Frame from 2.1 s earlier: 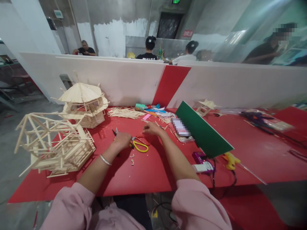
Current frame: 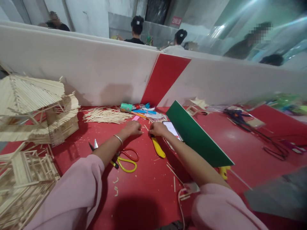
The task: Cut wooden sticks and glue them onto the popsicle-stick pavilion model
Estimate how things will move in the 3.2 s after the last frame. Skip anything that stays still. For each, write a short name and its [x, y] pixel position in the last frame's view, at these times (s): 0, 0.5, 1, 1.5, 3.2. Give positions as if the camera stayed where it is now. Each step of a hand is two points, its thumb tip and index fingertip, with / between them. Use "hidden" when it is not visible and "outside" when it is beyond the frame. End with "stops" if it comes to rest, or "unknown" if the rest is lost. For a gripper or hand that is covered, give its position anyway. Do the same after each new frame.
left hand: [141, 132]/[139, 131] [133, 124]/[134, 124] [133, 131]/[134, 130] [119, 116]/[120, 116] [106, 121]/[106, 123]
right hand: [150, 132]/[152, 132] [142, 121]/[141, 122] unknown

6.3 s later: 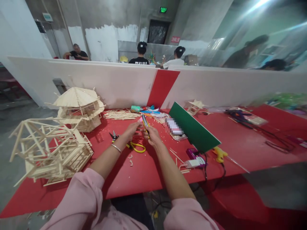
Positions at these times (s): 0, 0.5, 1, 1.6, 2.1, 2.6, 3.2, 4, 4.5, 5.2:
scissors with red and yellow handles: [137, 146] [137, 146] [137, 146] [132, 143] [143, 139] stops
black and yellow snips: [116, 138] [116, 138] [116, 138] [118, 141] [117, 139] [117, 140] [123, 133] [138, 123] [138, 120] [138, 116]
yellow utility knife: [146, 126] [153, 127] [159, 127] stops
left hand: [141, 120]/[142, 125] [133, 126]/[134, 130] [120, 124]/[124, 123] [114, 152]/[118, 150] [120, 148]/[123, 146] [122, 148]/[128, 139] [120, 132]/[126, 135] [129, 128]/[132, 128] [124, 125]/[126, 126] [126, 126]/[127, 127]
right hand: [143, 124]/[145, 127] [151, 132]/[152, 126] [130, 128]/[128, 122] [134, 145]/[135, 140] [129, 162]/[128, 156] [134, 151]/[132, 150] [131, 139]/[127, 137] [139, 130]/[142, 120] unknown

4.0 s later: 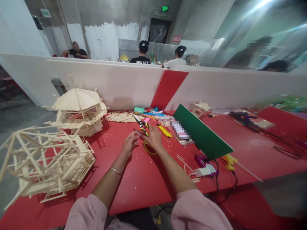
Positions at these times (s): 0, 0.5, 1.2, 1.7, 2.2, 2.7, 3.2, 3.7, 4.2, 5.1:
scissors with red and yellow handles: [149, 148] [149, 148] [146, 144] [147, 122] stops
black and yellow snips: [143, 127] [142, 123] [141, 118] stops
yellow utility knife: [165, 131] [165, 131] [165, 131] [165, 131] [156, 124] [148, 117] stops
small bunch of wooden stick offcuts: [185, 165] [185, 165] [185, 165] [185, 165] [185, 165] [185, 165] [185, 165] [185, 165] [183, 162] [189, 180]
left hand: [134, 133]/[137, 133] [128, 129]/[130, 130] [130, 131]/[131, 131] [130, 130]/[131, 131] [130, 130]/[131, 132] [129, 130]/[131, 132] [129, 130]/[130, 132] [137, 144]/[135, 144] [162, 164]/[163, 167] [172, 170]/[173, 172]

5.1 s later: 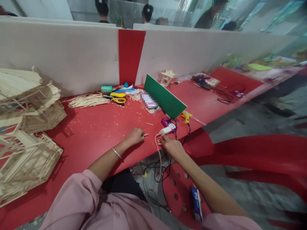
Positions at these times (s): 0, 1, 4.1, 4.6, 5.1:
small bunch of wooden stick offcuts: [160, 141] [154, 132] hidden hidden hidden
left hand: [142, 137]/[143, 138] [98, 117]/[97, 119] unknown
right hand: [163, 142]/[161, 142] [147, 134]/[145, 137] [112, 118]/[120, 111] [122, 113]/[128, 109] [120, 104]/[120, 100]

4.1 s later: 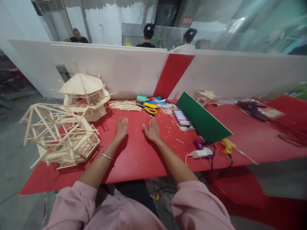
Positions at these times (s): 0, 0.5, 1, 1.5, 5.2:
right hand: [144, 124]/[151, 120] [153, 122]/[158, 119] [152, 113]/[152, 109] [153, 110]/[155, 106] [171, 112]/[170, 110]

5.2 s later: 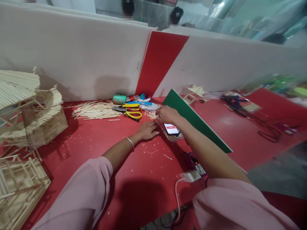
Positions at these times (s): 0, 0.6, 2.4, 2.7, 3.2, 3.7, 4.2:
stick pavilion model with open roof frame: [20, 188] [20, 188] [20, 188] [20, 188] [14, 176] [44, 185] [114, 149]
left hand: [159, 133]/[160, 127] [156, 155]/[160, 158] [78, 150]/[93, 144] [34, 222]/[46, 199] outside unknown
right hand: [155, 118]/[155, 115] [163, 128]/[159, 117] [96, 140]/[98, 136] [40, 179]/[41, 170] outside outside [116, 178]/[120, 169]

